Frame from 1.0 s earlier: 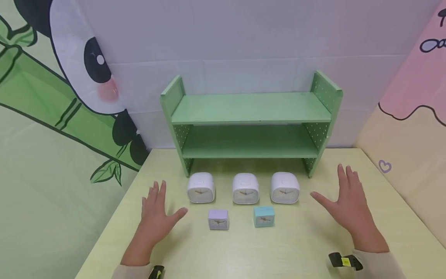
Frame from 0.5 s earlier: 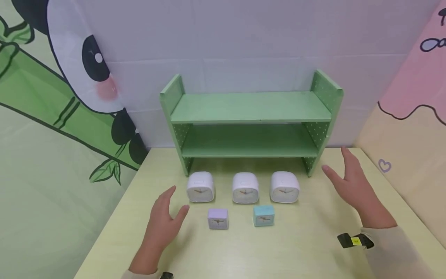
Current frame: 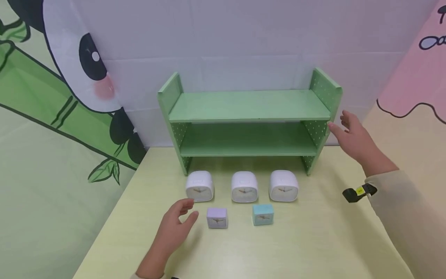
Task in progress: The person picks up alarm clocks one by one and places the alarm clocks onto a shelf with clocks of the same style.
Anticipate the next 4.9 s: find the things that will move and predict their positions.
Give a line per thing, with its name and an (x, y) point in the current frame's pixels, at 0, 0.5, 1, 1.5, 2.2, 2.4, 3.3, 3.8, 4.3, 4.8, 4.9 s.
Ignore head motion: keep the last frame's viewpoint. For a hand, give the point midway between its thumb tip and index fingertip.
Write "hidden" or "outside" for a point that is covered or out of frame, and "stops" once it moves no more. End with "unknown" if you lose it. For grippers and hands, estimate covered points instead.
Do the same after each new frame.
small purple square alarm clock: (217, 218) (217, 218) (217, 218) (217, 218) (217, 216) (215, 215) (223, 198) (237, 170) (244, 125) (257, 104) (259, 99)
left hand: (190, 205) (196, 207) (201, 207) (207, 209) (207, 210) (206, 209) (214, 191) (227, 163) (234, 118) (248, 96) (250, 92)
right hand: (331, 116) (322, 99) (317, 107) stops

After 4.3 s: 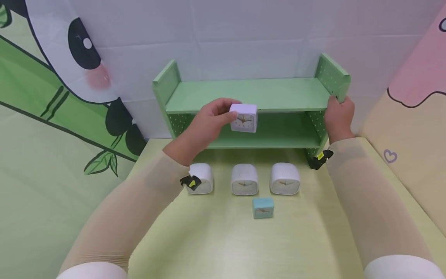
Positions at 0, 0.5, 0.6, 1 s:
small purple square alarm clock: (244, 118) (258, 94) (261, 89) (275, 74)
left hand: (233, 110) (248, 86) (251, 81) (266, 66)

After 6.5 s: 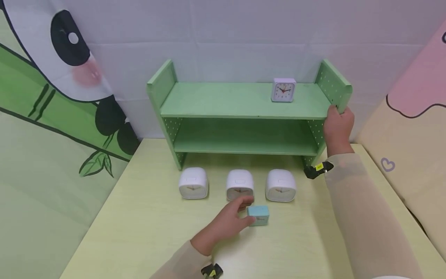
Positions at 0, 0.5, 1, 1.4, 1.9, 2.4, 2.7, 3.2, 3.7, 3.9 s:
small turquoise square alarm clock: (258, 215) (259, 216) (259, 217) (254, 215) (245, 206) (229, 181) (214, 161) (198, 126) (197, 102) (201, 92)
left hand: (248, 206) (253, 213) (253, 211) (249, 208) (240, 200) (224, 176) (209, 155) (192, 119) (192, 94) (196, 85)

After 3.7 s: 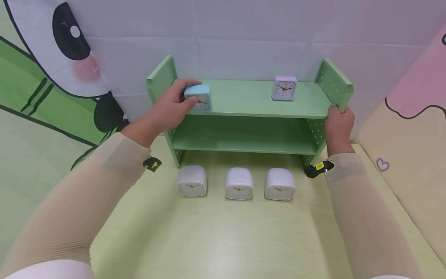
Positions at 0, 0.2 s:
small turquoise square alarm clock: (198, 98) (202, 89)
left hand: (193, 91) (197, 81)

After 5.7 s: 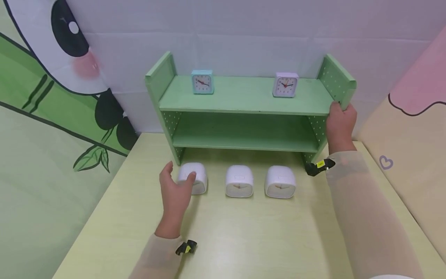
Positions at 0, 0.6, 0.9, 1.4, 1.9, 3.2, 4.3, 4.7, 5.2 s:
white rounded alarm clock: (193, 178) (193, 178) (193, 178) (193, 177) (191, 177) (187, 162) (190, 134) (194, 128) (197, 124)
left hand: (176, 167) (182, 171) (185, 172) (187, 175) (187, 175) (183, 161) (185, 133) (189, 124) (192, 120)

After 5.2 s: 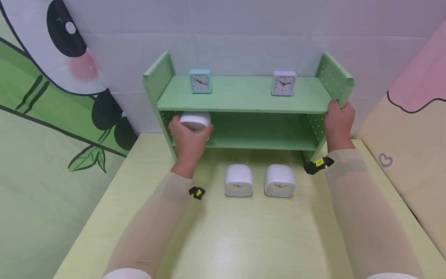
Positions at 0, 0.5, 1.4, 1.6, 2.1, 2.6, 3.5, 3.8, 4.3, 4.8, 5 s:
left hand: (190, 119) (192, 117) (193, 116) (193, 116) (189, 119) (180, 119) (136, 85) (147, 82) (150, 78) stops
right hand: (325, 99) (324, 99) (324, 99) (324, 99) (325, 99) (324, 99) (332, 117) (323, 137) (304, 152) (294, 165) (290, 170)

